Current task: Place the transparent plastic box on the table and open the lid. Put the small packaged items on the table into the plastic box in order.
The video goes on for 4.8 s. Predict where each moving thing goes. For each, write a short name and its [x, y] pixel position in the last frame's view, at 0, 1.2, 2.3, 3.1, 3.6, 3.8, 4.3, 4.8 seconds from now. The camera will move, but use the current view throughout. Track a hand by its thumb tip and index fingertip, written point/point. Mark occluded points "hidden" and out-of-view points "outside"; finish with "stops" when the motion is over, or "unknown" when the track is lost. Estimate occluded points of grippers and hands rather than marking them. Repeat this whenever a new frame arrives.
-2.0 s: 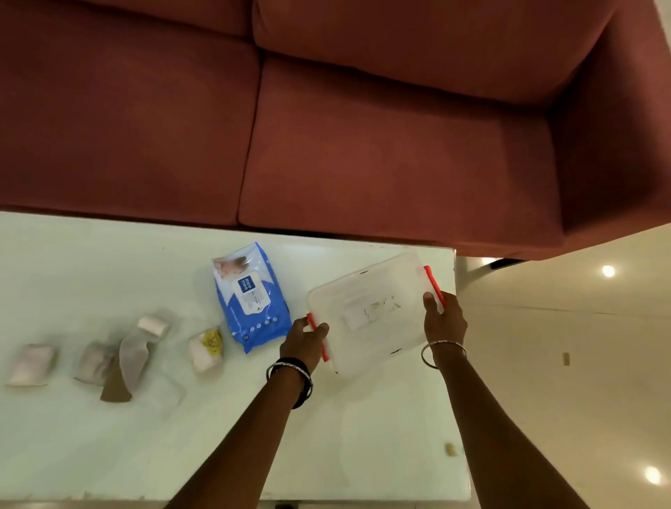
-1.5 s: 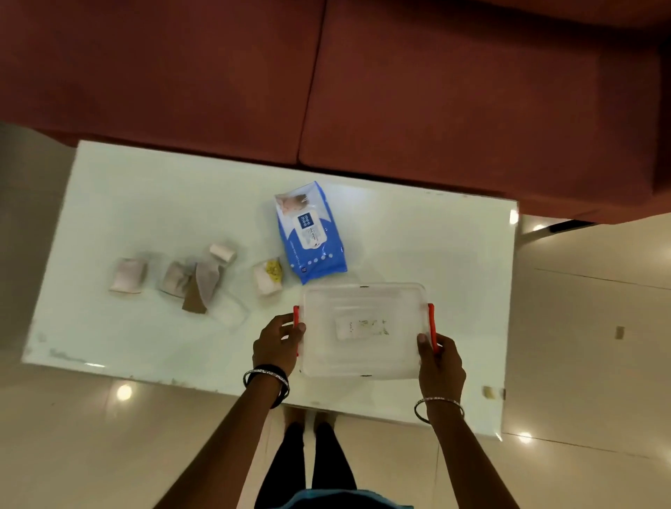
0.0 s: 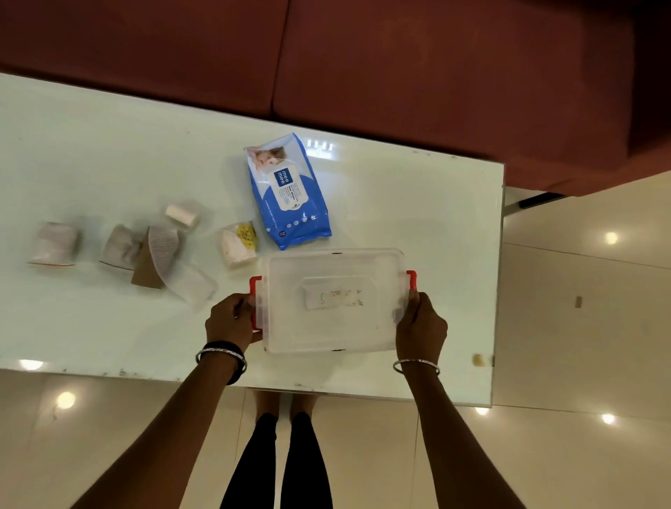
clear plastic box with red latches: [333, 303] [332, 305] [326, 301] [321, 300] [320, 299] [322, 290] stops
clear plastic lid: [335, 300] [342, 302] [418, 344] [449, 246] [446, 250] stops
white and yellow packet: [238, 242] [238, 242] [238, 242] [238, 242] [238, 242] [238, 242] [234, 238] [233, 218]
left hand: [249, 300]/[254, 300] [253, 302]/[261, 302] [249, 305]/[255, 296] [236, 306]/[240, 289] [238, 307]/[241, 293] [219, 308]/[230, 298] [174, 261]/[187, 254] [156, 227]/[168, 220]
right hand: [420, 296]/[409, 311] [252, 325]/[261, 280] [426, 343]/[416, 321] [469, 320]/[464, 307] [453, 320]/[448, 311] [424, 267]/[420, 260] [215, 240]/[241, 228] [207, 220]/[234, 216]

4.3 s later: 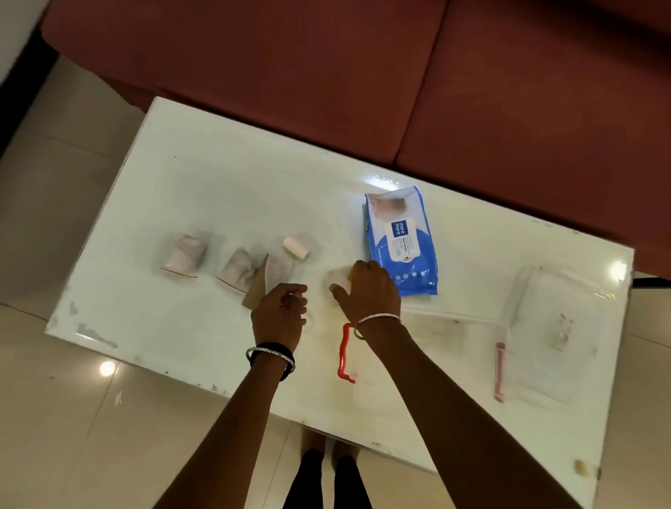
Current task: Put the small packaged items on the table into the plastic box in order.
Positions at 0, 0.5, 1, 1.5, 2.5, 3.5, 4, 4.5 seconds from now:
white and yellow packet: [341, 279] [345, 260] [408, 353] [381, 332] hidden hidden hidden hidden
white gauze roll: [296, 248] [296, 248] [296, 248] [296, 248] [293, 247] [300, 296] [321, 335] [338, 350]
left hand: [292, 296]/[304, 291] [283, 261]/[292, 256] [342, 320]/[345, 317] [362, 339]/[361, 328] [245, 289]/[251, 285] [309, 295]/[309, 285] [326, 344]/[328, 314] [334, 359]/[339, 331]
right hand: [333, 283]/[355, 274] [332, 264]/[354, 263] [395, 354]/[409, 351] [372, 328]/[391, 328] [293, 253]/[305, 243] [311, 308]/[315, 288] [341, 331]/[334, 317] [358, 347]/[350, 329]

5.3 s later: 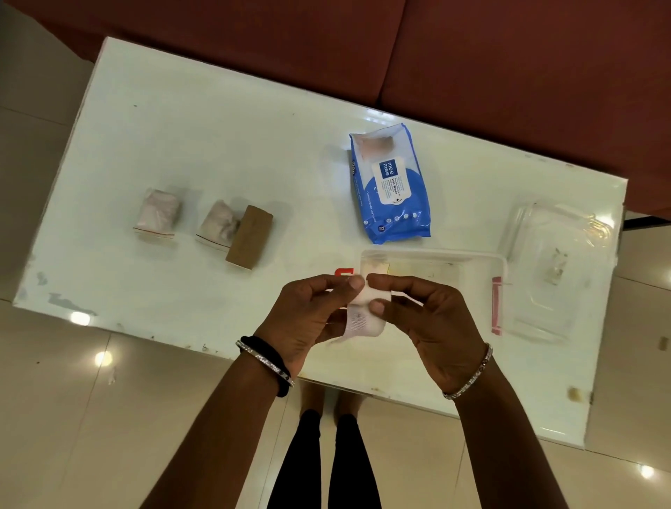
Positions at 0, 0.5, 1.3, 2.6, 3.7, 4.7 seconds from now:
white gauze roll: [367, 294] [377, 302] [403, 311] [396, 273] stops
brown bandage roll: [250, 237] [250, 237] [250, 237] [250, 237] [268, 234] [380, 316]
small zip pouch of cotton: [218, 225] [218, 225] [218, 225] [218, 225] [211, 245] [333, 300]
left hand: [360, 282]/[364, 279] [373, 290]/[375, 287] [406, 312]/[406, 292] [274, 257]/[277, 254] [225, 245]/[204, 249] [334, 303]/[329, 295]
right hand: [378, 306]/[372, 280] [386, 319]/[383, 290] [431, 311]/[418, 303] [393, 269]/[393, 254] [252, 231]/[280, 226] [385, 328]/[391, 308]

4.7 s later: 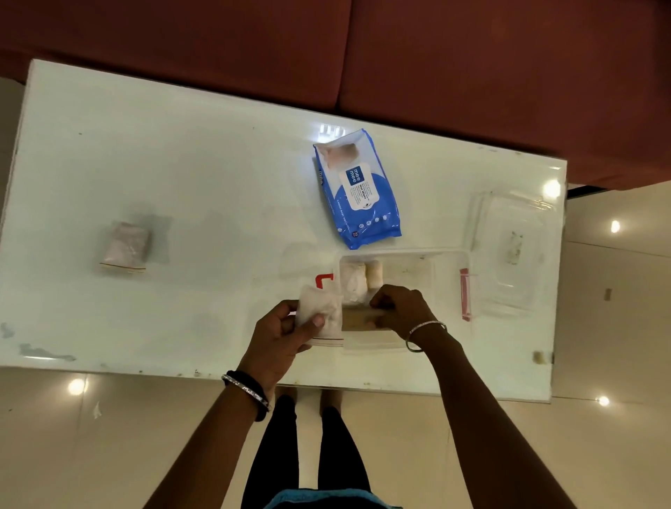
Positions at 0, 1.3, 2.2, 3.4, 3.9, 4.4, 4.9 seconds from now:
small zip pouch of cotton: [320, 314] [397, 278] stops
small zip pouch of cotton: [126, 246] [126, 246] [124, 245] [367, 312] [429, 278] [413, 281] [425, 274]
left hand: [322, 318]/[316, 309] [349, 326]/[345, 306] [134, 251]/[101, 245] [336, 302]/[340, 275] [347, 305]/[345, 268] stops
right hand: [370, 328]/[373, 308] [390, 274]/[408, 272] [224, 265]/[215, 258] [368, 314]/[377, 304] [435, 281]/[440, 276] [443, 290]/[438, 280] [379, 297]/[389, 271]

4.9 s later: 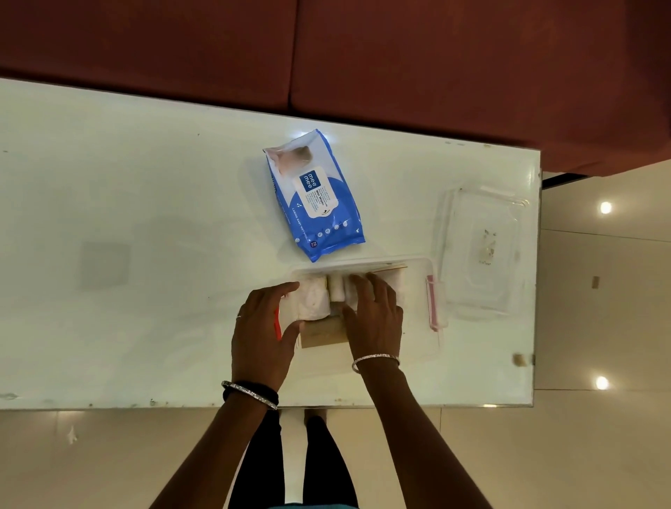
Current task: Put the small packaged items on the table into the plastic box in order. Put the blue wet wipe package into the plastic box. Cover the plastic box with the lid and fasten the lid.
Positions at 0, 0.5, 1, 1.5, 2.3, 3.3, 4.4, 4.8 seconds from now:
clear plastic lid: [484, 250] [484, 250] [484, 250] [484, 250] [484, 250] [484, 250] [467, 251] [465, 249]
blue wet wipe package: [315, 194] [315, 194] [314, 196] [313, 191] [369, 318] [358, 304] stops
left hand: [302, 324]/[295, 285] [284, 269]/[275, 250] [302, 186]/[267, 156] [293, 162]/[285, 158] [330, 331]/[323, 324] [362, 344]/[355, 300] [477, 214]/[480, 182] [478, 209]/[473, 179]
right hand: [342, 310]/[353, 281] [382, 252]/[381, 247] [315, 233]/[351, 212] [345, 225]/[356, 216] [427, 310]/[435, 288] [366, 335]/[370, 300] [486, 311]/[484, 321] [493, 316]/[494, 314]

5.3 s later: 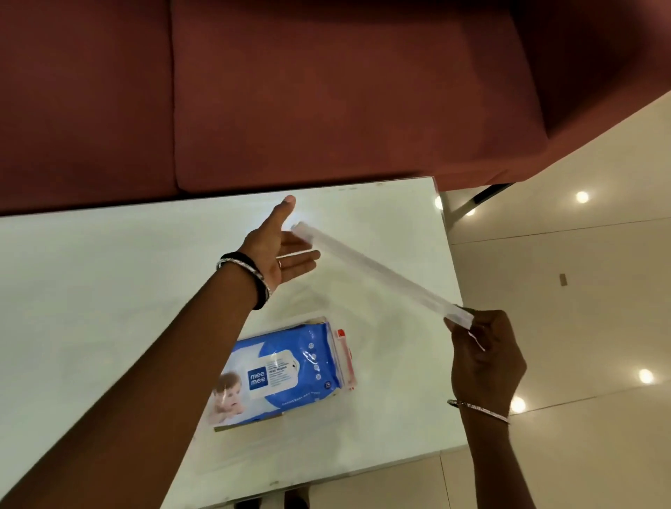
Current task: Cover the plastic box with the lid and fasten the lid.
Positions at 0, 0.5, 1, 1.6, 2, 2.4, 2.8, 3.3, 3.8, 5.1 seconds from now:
clear plastic box with red latches: [275, 383] [275, 383] [275, 383] [275, 383] [275, 383] [275, 383] [281, 378] [280, 379] [253, 368] [196, 332]
clear plastic lid: [383, 275] [286, 350] [273, 383] [267, 381] [269, 385] [273, 383] [272, 383] [270, 385] [239, 375] [175, 334]
blue wet wipe package: [275, 374] [275, 374] [275, 374] [275, 374] [275, 374] [275, 374] [275, 374] [275, 374] [258, 358] [206, 323]
left hand: [299, 197]/[312, 226] [191, 368]/[201, 349] [185, 409]/[171, 392] [184, 401]/[169, 393] [189, 411]/[172, 401] [186, 414]/[196, 423] [183, 408]/[185, 423] [179, 413]/[176, 401] [139, 395]/[133, 378] [72, 355]/[64, 334]
right hand: [455, 318]/[464, 319] [391, 356]/[385, 331] [350, 374]/[362, 355] [336, 374]/[350, 357] [337, 385]/[348, 362] [343, 380]/[364, 364] [345, 376]/[344, 360] [343, 375]/[355, 357] [317, 376]/[330, 358] [248, 333]/[266, 312]

